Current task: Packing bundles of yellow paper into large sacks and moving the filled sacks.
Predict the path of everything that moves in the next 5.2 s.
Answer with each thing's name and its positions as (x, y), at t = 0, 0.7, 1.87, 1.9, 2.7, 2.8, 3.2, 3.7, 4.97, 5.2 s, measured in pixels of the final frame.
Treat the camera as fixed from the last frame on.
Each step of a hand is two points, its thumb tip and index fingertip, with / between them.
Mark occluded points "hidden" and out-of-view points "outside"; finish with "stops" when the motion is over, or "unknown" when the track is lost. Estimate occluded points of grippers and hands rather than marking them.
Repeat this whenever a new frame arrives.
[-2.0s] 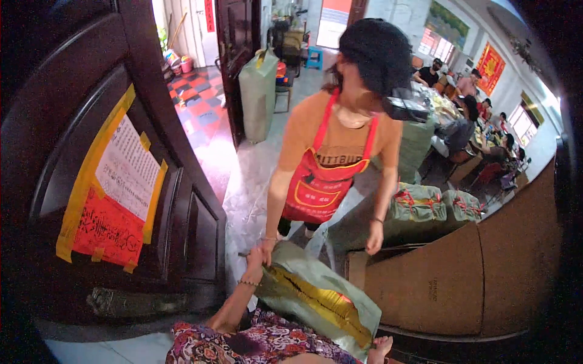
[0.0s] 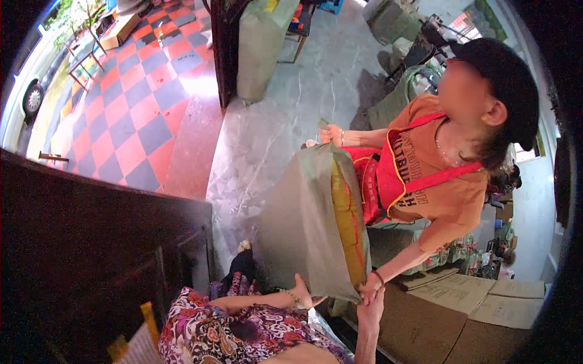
green sack filled with yellow paper: (314, 223) (313, 65) hidden hidden hidden hidden hidden hidden hidden hidden
left hand: (298, 274)/(319, 285) (271, 148)/(277, 148) (324, 320)/(321, 318) (324, 321)/(321, 319) outside outside outside outside outside outside
right hand: (385, 292)/(373, 291) (341, 78)/(331, 85) (283, 351)/(277, 346) (283, 352)/(277, 347) outside outside outside outside outside outside

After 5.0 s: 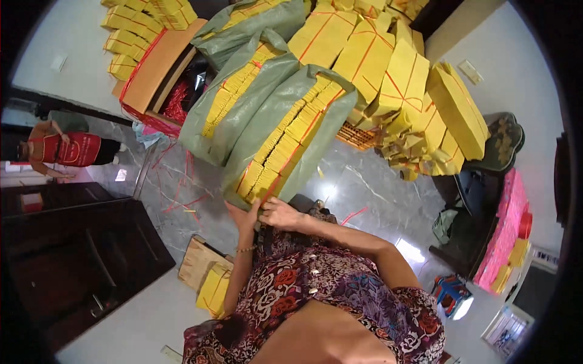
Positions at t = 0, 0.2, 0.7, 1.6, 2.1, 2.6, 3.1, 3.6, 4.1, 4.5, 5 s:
green sack filled with yellow paper: (287, 136) (289, 143) (290, 153) (301, 146) (294, 165) (255, 201) (232, 226) (224, 211) (195, 191) (180, 190) (155, 170)
left hand: (244, 200)/(225, 197) (240, 207)/(238, 207) (237, 220)/(240, 217) (222, 216)/(223, 212) (197, 227)/(203, 222) (157, 230)/(163, 228) (143, 241)/(149, 241) (216, 267)/(219, 263) (209, 224)/(214, 211) (203, 217)/(203, 210) (167, 192)/(171, 184)
right hand: (269, 223)/(266, 219) (293, 179)/(292, 174) (345, 84)/(347, 73) (349, 61)/(339, 64) (341, 85)/(341, 94) (299, 147)/(302, 153) (254, 197)/(260, 206) (243, 203)/(252, 211) (198, 222)/(207, 230) (174, 211)/(180, 220) (131, 186)/(136, 194)

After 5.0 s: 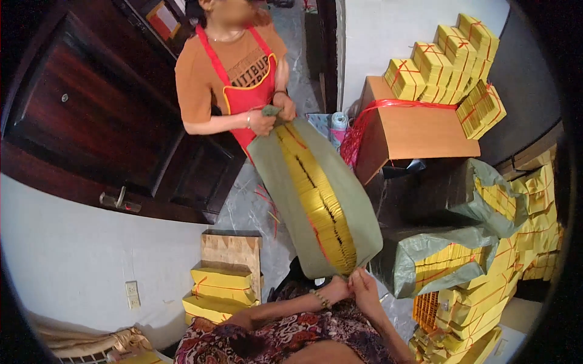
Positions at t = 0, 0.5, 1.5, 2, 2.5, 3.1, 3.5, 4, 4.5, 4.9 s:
green sack filled with yellow paper: (314, 196) (309, 143) (285, 81) (277, 64) (249, 46) (245, 38) (249, 26) (258, 11) (269, 2) outside
left hand: (353, 285)/(358, 276) (354, 235)/(358, 229) (315, 154)/(315, 159) (313, 119)/(316, 121) (263, 72)/(268, 71) (249, 61)/(254, 62) (253, 46)/(255, 47) (258, 23)/(259, 24) (267, 14)/(272, 12) (273, 3)/(274, 3)
right hand: (354, 275)/(351, 287) (344, 206)/(341, 221) (297, 103)/(293, 115) (282, 65)/(280, 72) (256, 53)/(256, 58) (239, 44)/(239, 47) (243, 31)/(243, 33) (253, 15)/(252, 17) (264, 1)/(262, 2) outside

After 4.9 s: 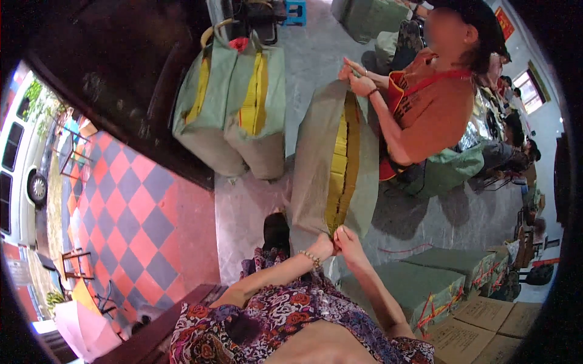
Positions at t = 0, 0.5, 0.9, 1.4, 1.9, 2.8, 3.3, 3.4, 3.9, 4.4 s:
green sack filled with yellow paper: (335, 159) (321, 94) (313, 85) (315, 88) (315, 95) hidden hidden hidden hidden hidden
left hand: (339, 232)/(342, 232) (325, 157)/(330, 160) (309, 140)/(314, 140) (310, 136)/(313, 138) (291, 161)/(289, 163) outside outside outside outside outside
right hand: (338, 227)/(336, 240) (329, 147)/(328, 158) (313, 131)/(311, 140) (316, 126)/(312, 131) (312, 216)/(313, 217) outside outside outside outside outside

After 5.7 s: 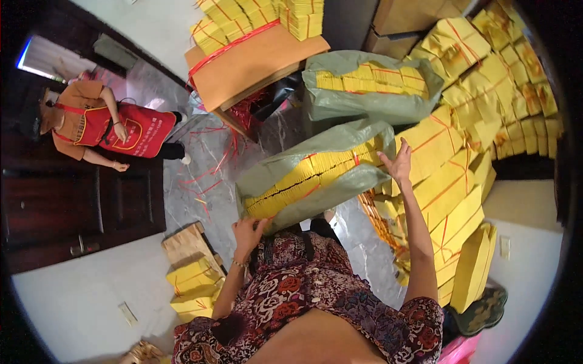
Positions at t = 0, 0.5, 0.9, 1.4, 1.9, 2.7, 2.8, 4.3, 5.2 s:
green sack filled with yellow paper: (314, 175) (324, 183) (320, 190) (320, 185) (313, 171) (307, 167) (307, 168) (280, 139) (286, 147)
left hand: (267, 227)/(259, 219) (236, 216)/(233, 214) (220, 216)/(223, 207) (208, 195)/(217, 195) (207, 150)/(215, 150) (210, 133)/(204, 131) (215, 141)/(206, 141) (379, 192)/(374, 190) (384, 175)/(383, 170)
right hand: (382, 152)/(404, 138) (398, 127)/(394, 121) (390, 118)/(383, 114) (385, 115)/(382, 118) (387, 114)/(387, 117) (385, 137)/(380, 140) (386, 137)/(381, 139) (398, 168)/(396, 160) (415, 270)/(416, 268)

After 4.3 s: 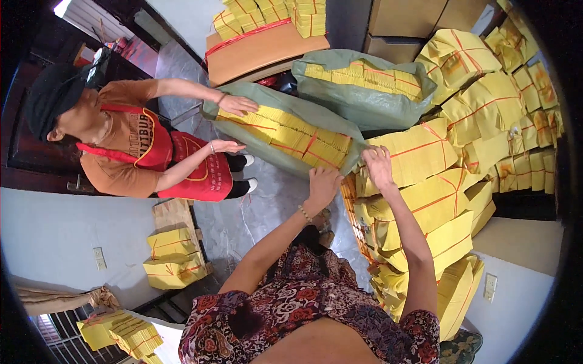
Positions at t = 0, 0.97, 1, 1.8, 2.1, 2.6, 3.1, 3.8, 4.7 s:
empty green woven sack: hidden (415, 363) (415, 363) (415, 363) (415, 363) (415, 363) (415, 363) (425, 333) (469, 361)
left hand: (342, 178)/(338, 176) (357, 171)/(357, 166) (361, 172)/(362, 167) (407, 278)/(407, 279) (416, 306)/(416, 308) (402, 324)/(403, 325) (396, 309)/(397, 309) (394, 299)/(397, 297) (407, 336)/(410, 334)
right hand: (369, 164)/(366, 154) (375, 283)/(376, 282) (374, 283)/(375, 282) (354, 304)/(354, 303) (358, 323)/(359, 322) (380, 339)/(380, 338) (379, 318)/(383, 318) (385, 316)/(387, 314) (408, 341)/(411, 342)

